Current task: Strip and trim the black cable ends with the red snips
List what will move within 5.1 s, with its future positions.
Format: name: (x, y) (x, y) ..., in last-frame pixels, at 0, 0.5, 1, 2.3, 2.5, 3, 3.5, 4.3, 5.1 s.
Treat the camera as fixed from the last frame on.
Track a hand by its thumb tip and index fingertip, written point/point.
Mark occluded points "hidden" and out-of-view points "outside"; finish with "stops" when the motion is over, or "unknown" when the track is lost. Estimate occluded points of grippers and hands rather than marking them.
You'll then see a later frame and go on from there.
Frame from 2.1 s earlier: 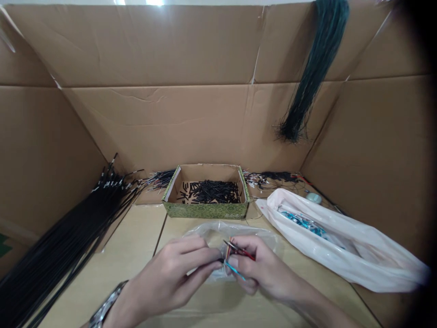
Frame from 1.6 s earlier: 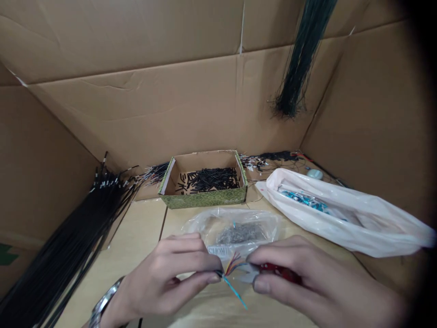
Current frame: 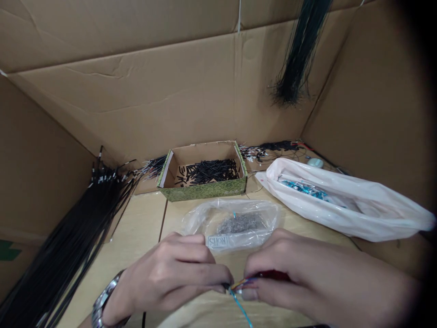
red snips: (263, 278) (267, 276) (247, 226) (242, 214) (240, 222) (242, 222) (318, 185) (231, 246) hidden
black cable: (225, 286) (223, 251) (220, 210) (220, 223) (220, 219) (223, 222) (198, 196) (205, 246) (168, 260)
left hand: (218, 284)/(233, 283) (219, 255)/(233, 253) (216, 221)/(227, 211) (216, 230)/(226, 228) (217, 227)/(224, 235) (218, 227)/(222, 239) (203, 202)/(206, 216) (219, 211)/(228, 215) (213, 225)/(230, 240)
right hand: (247, 294)/(261, 310) (238, 266)/(232, 259) (229, 215)/(230, 222) (225, 220)/(230, 225) (223, 221)/(227, 222) (225, 224)/(228, 232) (313, 187)/(308, 190) (223, 243)/(218, 227) unknown

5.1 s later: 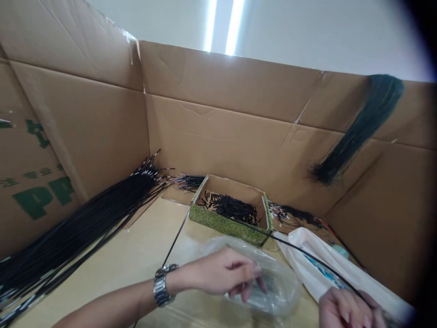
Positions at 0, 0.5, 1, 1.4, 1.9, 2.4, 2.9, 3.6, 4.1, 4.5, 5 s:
red snips: hidden hidden hidden (257, 244) (249, 243) (261, 238) (264, 254) (266, 233) (266, 242) (257, 245) (256, 235)
black cable: (213, 266) (199, 259) (217, 296) (219, 278) (216, 270) (223, 268) (224, 276) (226, 260) (244, 270) (250, 279) (253, 270)
left hand: (259, 256)/(264, 280) (195, 192)/(204, 196) (236, 244)/(234, 274) (229, 235)/(223, 260) (225, 226)/(222, 248) (233, 229)/(222, 251) (240, 240)/(220, 262) (232, 216)/(227, 239) (249, 254)/(230, 264) (247, 240)/(242, 264) (246, 239)/(252, 255)

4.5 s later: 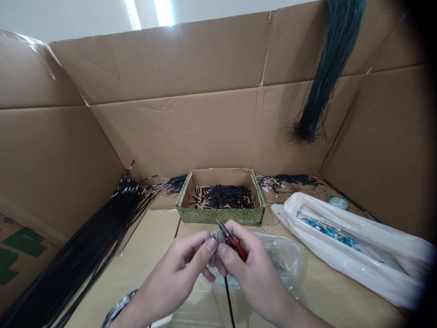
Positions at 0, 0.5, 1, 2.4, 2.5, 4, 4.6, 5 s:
red snips: (233, 241) (232, 230) (239, 221) (237, 226) (237, 226) (232, 227) (240, 226) (238, 228)
black cable: (227, 287) (232, 272) (222, 271) (228, 275) (229, 275) (217, 268) (226, 267) (222, 256)
left hand: (218, 241)/(220, 269) (220, 238)/(232, 253) (221, 234)/(228, 257) (216, 241)/(224, 260) (216, 241)/(226, 259) (216, 235)/(217, 233) (205, 226)/(214, 251) (214, 238)/(215, 276)
right hand: (215, 241)/(224, 253) (215, 232)/(227, 242) (222, 226)/(229, 232) (220, 236)/(226, 246) (222, 238)/(229, 244) (216, 230)/(227, 241) (221, 226)/(232, 241) (221, 232)/(228, 247)

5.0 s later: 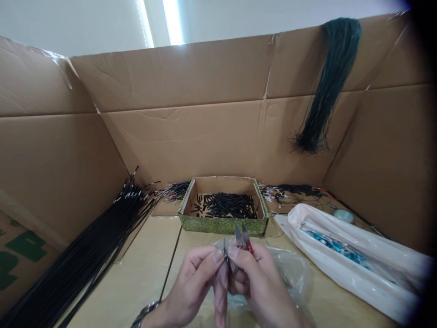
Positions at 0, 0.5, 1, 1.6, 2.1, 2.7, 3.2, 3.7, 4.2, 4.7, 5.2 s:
red snips: (244, 240) (240, 253) (243, 257) (264, 234) (264, 273) (253, 267) (247, 264) (245, 263) (247, 263) (249, 265) (258, 268)
black cable: (227, 269) (221, 293) (225, 299) (225, 319) (185, 318) outside outside outside (193, 316) (198, 314) (199, 313)
left hand: (219, 250)/(219, 290) (210, 264)/(194, 298) (214, 266)/(201, 319) (233, 252)/(236, 266) (230, 262)/(227, 276) (236, 271)/(231, 289) (234, 272)/(229, 291) (235, 272)/(231, 293) (237, 269)/(230, 289) (236, 269)/(229, 287) (233, 267)/(230, 281)
right hand: (227, 243)/(233, 260) (224, 259)/(227, 272) (221, 258)/(229, 276) (242, 231)/(249, 251) (261, 280)/(261, 290) (248, 271)/(250, 275) (246, 267)/(244, 274) (245, 265)/(241, 274) (250, 268)/(245, 276) (250, 269)/(246, 271) (260, 273)/(256, 279)

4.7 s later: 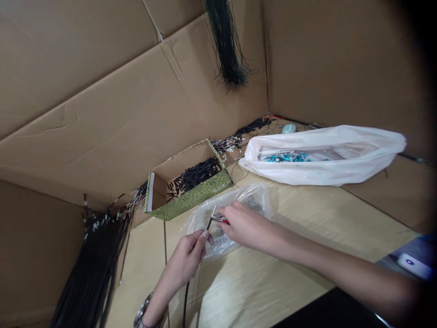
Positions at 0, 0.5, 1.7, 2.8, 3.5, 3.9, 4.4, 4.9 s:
red snips: (221, 220) (230, 217) (223, 215) (219, 215) (220, 215) (222, 214) stops
black cable: (188, 286) (188, 285) (198, 290) (197, 281) (197, 281) (197, 278) (198, 276) (200, 273)
left hand: (209, 231)/(213, 246) (206, 230)/(213, 240) (214, 231)/(215, 240) (211, 227)/(214, 238) (213, 228)/(213, 244) (211, 227)/(212, 244) (209, 227)/(213, 234) (210, 226)/(215, 231)
right hand: (222, 222)/(221, 225) (232, 220)/(232, 226) (226, 218)/(226, 224) (222, 218)/(222, 224) (223, 217)/(223, 223) (223, 216)/(224, 221) (226, 216)/(225, 219) (227, 215)/(226, 220)

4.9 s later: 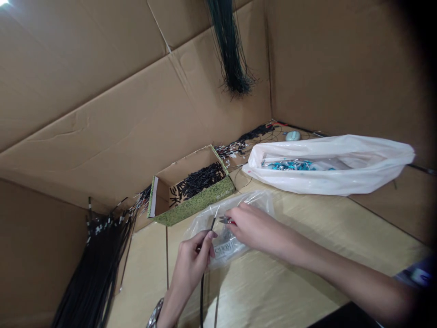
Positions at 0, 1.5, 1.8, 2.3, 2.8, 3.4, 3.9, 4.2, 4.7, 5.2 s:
red snips: (227, 220) (210, 187) (195, 174) (204, 181) (212, 191) (209, 189) (200, 201) (226, 229) (238, 224) (211, 221)
black cable: (202, 282) (184, 225) (171, 211) (172, 217) (177, 220) (176, 214) (175, 232) (181, 248) (198, 251) (172, 244)
left hand: (213, 234)/(218, 238) (182, 230)/(202, 236) (170, 212)/(194, 222) (163, 219)/(188, 241) (177, 222)/(202, 232) (178, 223)/(179, 211) (163, 243)/(173, 228) (169, 256)/(183, 270) (193, 254)/(199, 283) (170, 256)/(178, 246)
right hand: (230, 223)/(230, 228) (175, 203)/(191, 208) (161, 188)/(176, 198) (165, 197)/(173, 205) (174, 207)/(175, 206) (184, 201)/(208, 209) (178, 227)/(207, 222) (207, 252)/(220, 251) (218, 237)/(224, 239) (172, 239)/(194, 235)

